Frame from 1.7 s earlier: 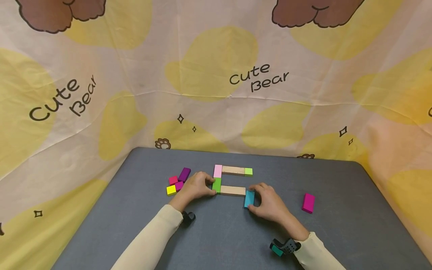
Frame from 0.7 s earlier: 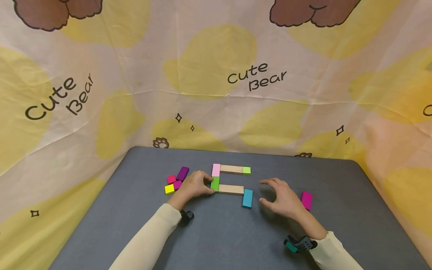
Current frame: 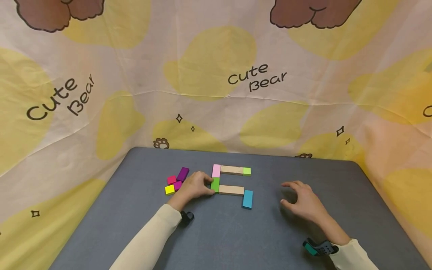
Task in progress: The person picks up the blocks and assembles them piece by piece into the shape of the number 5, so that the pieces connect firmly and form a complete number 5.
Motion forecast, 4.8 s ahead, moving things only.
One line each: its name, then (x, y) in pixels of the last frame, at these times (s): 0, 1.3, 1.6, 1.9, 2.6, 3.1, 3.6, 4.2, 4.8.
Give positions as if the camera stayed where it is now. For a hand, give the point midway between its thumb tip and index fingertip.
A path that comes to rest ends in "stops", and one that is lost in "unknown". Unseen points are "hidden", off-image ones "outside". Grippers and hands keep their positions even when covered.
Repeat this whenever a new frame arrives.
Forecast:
long magenta block: hidden (306, 200) (306, 199) (306, 199) (306, 200) (302, 199) (289, 199) (273, 202) (259, 210)
right hand: (280, 193) (299, 199) (300, 200) (301, 201) (302, 200) (298, 199) (286, 198) (269, 202) (254, 212)

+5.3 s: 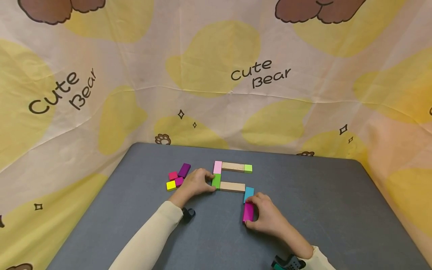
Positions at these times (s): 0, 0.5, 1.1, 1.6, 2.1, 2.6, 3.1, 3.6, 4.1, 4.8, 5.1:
long purple block: (184, 170) (184, 170) (184, 170) (184, 170) (184, 170) (184, 170) (184, 170) (187, 169) (186, 169) (193, 166) (199, 171)
left hand: (213, 183) (213, 183) (213, 183) (213, 183) (213, 183) (209, 177) (190, 166) (186, 168) (183, 170) (192, 166) (198, 171)

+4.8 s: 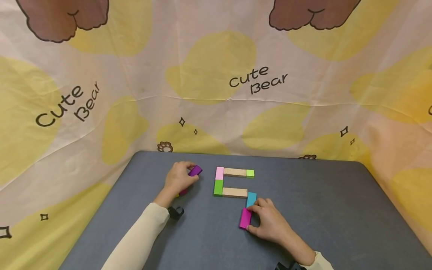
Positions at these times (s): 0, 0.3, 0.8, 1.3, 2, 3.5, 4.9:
long purple block: (194, 172) (200, 177) (208, 187) (218, 204) (228, 222) (230, 226) (229, 226)
left hand: (194, 172) (200, 177) (209, 189) (219, 206) (229, 224) (232, 226) (185, 194)

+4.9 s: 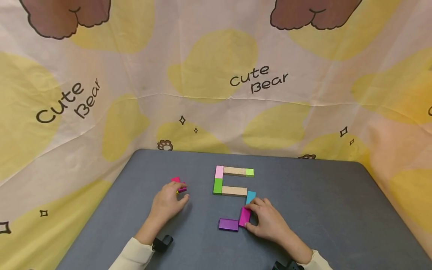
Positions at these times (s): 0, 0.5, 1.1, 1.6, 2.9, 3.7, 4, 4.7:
small yellow block: hidden (174, 191) (173, 190) (174, 190) (188, 204) (209, 216) (212, 217) (213, 219)
left hand: (184, 192) (176, 189) (172, 190) (170, 191) (185, 206) (205, 217) (208, 218) (211, 220)

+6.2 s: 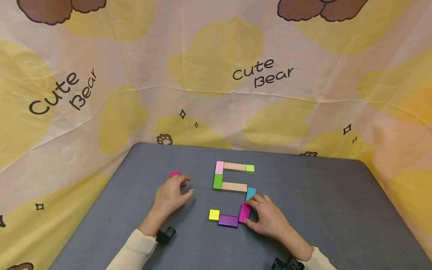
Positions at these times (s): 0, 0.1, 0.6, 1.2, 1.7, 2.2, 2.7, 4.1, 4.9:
small magenta block: (184, 183) (184, 183) (181, 181) (182, 182) (182, 181) (190, 190) (202, 205) (205, 209) (205, 209)
left hand: (189, 186) (187, 184) (181, 182) (180, 182) (181, 183) (188, 191) (200, 206) (197, 198) (177, 175)

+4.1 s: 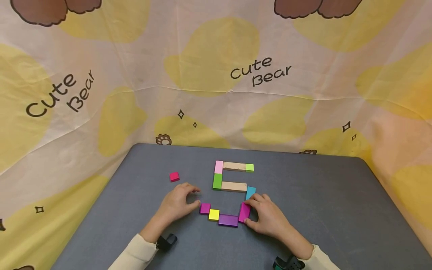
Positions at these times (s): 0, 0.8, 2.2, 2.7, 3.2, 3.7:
small pinkish-red block: (174, 176) (174, 176) (175, 177) (183, 184) (193, 194) (200, 199)
left hand: (196, 198) (176, 176) (173, 177) (182, 185) (192, 195) (199, 201)

